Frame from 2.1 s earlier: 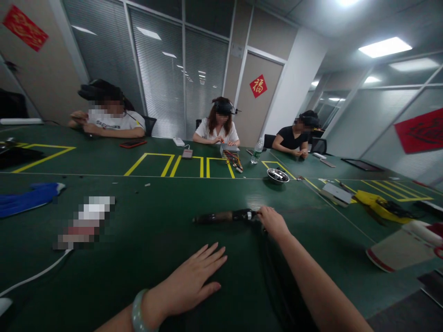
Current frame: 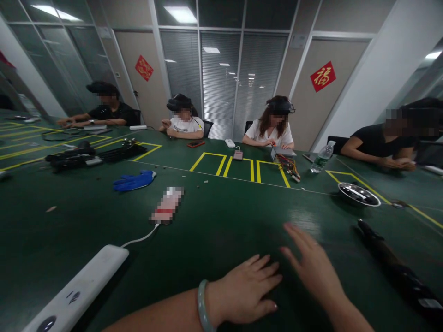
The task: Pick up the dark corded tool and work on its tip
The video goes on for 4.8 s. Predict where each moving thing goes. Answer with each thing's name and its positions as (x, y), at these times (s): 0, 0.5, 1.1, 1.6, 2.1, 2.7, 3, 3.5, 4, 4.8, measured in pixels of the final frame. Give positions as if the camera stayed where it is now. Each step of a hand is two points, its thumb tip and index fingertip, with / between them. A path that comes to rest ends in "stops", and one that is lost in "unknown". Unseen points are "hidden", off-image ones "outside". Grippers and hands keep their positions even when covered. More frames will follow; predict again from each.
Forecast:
dark corded electric screwdriver: (390, 258) (353, 240) (320, 224) (243, 248) (249, 255) (253, 257) stops
left hand: (279, 312)/(287, 277) (281, 314)/(288, 279) (285, 331)/(303, 311) outside outside (283, 283)/(292, 262) (289, 263)/(290, 259) (288, 260)/(287, 258) (289, 261)/(288, 260) (291, 263)/(289, 261)

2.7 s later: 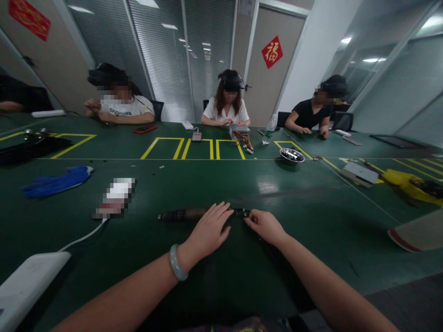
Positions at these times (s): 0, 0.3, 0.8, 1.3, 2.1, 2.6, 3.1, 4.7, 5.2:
dark corded electric screwdriver: (198, 214) (199, 214) (200, 212) (199, 212) (199, 212) (197, 213) (195, 214) (297, 197) (297, 197)
left hand: (229, 227)/(236, 211) (236, 214)/(237, 210) (236, 212)/(235, 210) (236, 212)/(236, 211) (237, 212)/(236, 212) (235, 212)/(235, 211) (235, 250)/(240, 240) (228, 246)/(232, 221) (237, 266)/(245, 238)
right hand: (247, 219)/(252, 223) (243, 211)/(244, 216) (247, 213)/(245, 212) (246, 212)/(246, 211) (245, 212)/(244, 211) (243, 211)/(239, 211) (240, 211)/(237, 210) unknown

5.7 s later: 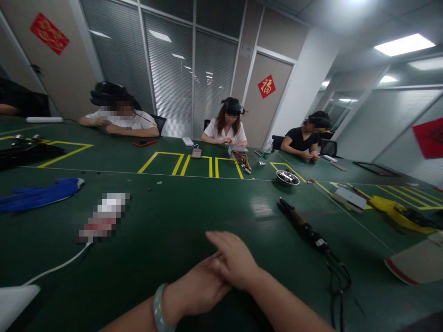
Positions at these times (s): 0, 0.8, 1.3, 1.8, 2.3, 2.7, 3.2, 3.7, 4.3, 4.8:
dark corded electric screwdriver: (300, 222) (290, 216) (206, 239) stops
left hand: (233, 291)/(246, 266) (232, 289)/(247, 266) (234, 300)/(249, 278) (235, 302)/(249, 281) (239, 289)/(250, 275) (245, 246)/(248, 237) (247, 240)/(245, 236) stops

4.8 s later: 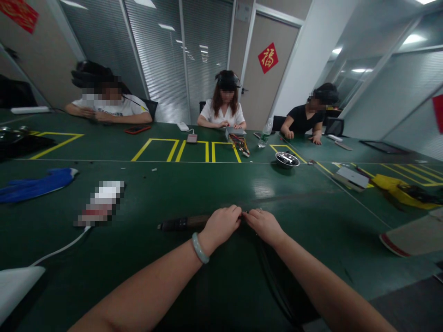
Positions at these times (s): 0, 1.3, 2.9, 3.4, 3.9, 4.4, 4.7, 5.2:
dark corded electric screwdriver: (200, 222) (271, 208) (295, 214) (295, 214) (298, 214) (224, 212) (192, 222) (193, 223)
left hand: (239, 220)/(239, 218) (225, 279)/(237, 249) unknown
right hand: (249, 220)/(242, 216) (310, 230)/(310, 232) (186, 296)/(177, 252) (287, 210)/(306, 200) (306, 226)/(311, 225) (240, 223)/(240, 211) (209, 234)/(208, 217) (262, 247)/(268, 233)

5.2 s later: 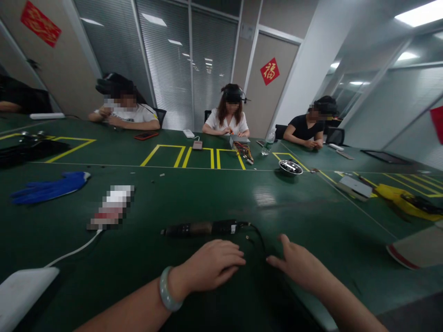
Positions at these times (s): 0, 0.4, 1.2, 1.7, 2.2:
left hand: (236, 271)/(248, 264) (240, 237)/(244, 227) (243, 228)/(242, 227) (242, 229)/(242, 228) (243, 233)/(249, 219)
right hand: (270, 255)/(274, 240) (254, 257)/(257, 248) (253, 227)/(249, 226) (251, 228)/(247, 227) (251, 226)/(243, 224)

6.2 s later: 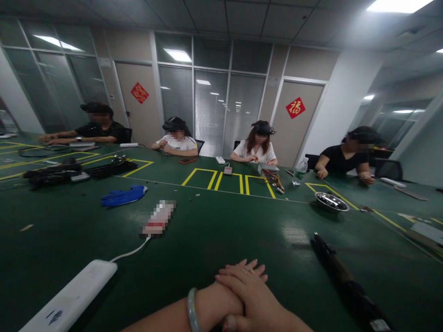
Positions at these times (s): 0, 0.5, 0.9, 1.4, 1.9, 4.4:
dark corded electric screwdriver: (343, 275) (343, 275) (343, 275) (342, 272) hidden (230, 256)
right hand: outside/(219, 280) (228, 310)/(218, 280) (237, 293)/(227, 268) (350, 293)/(361, 285) unknown

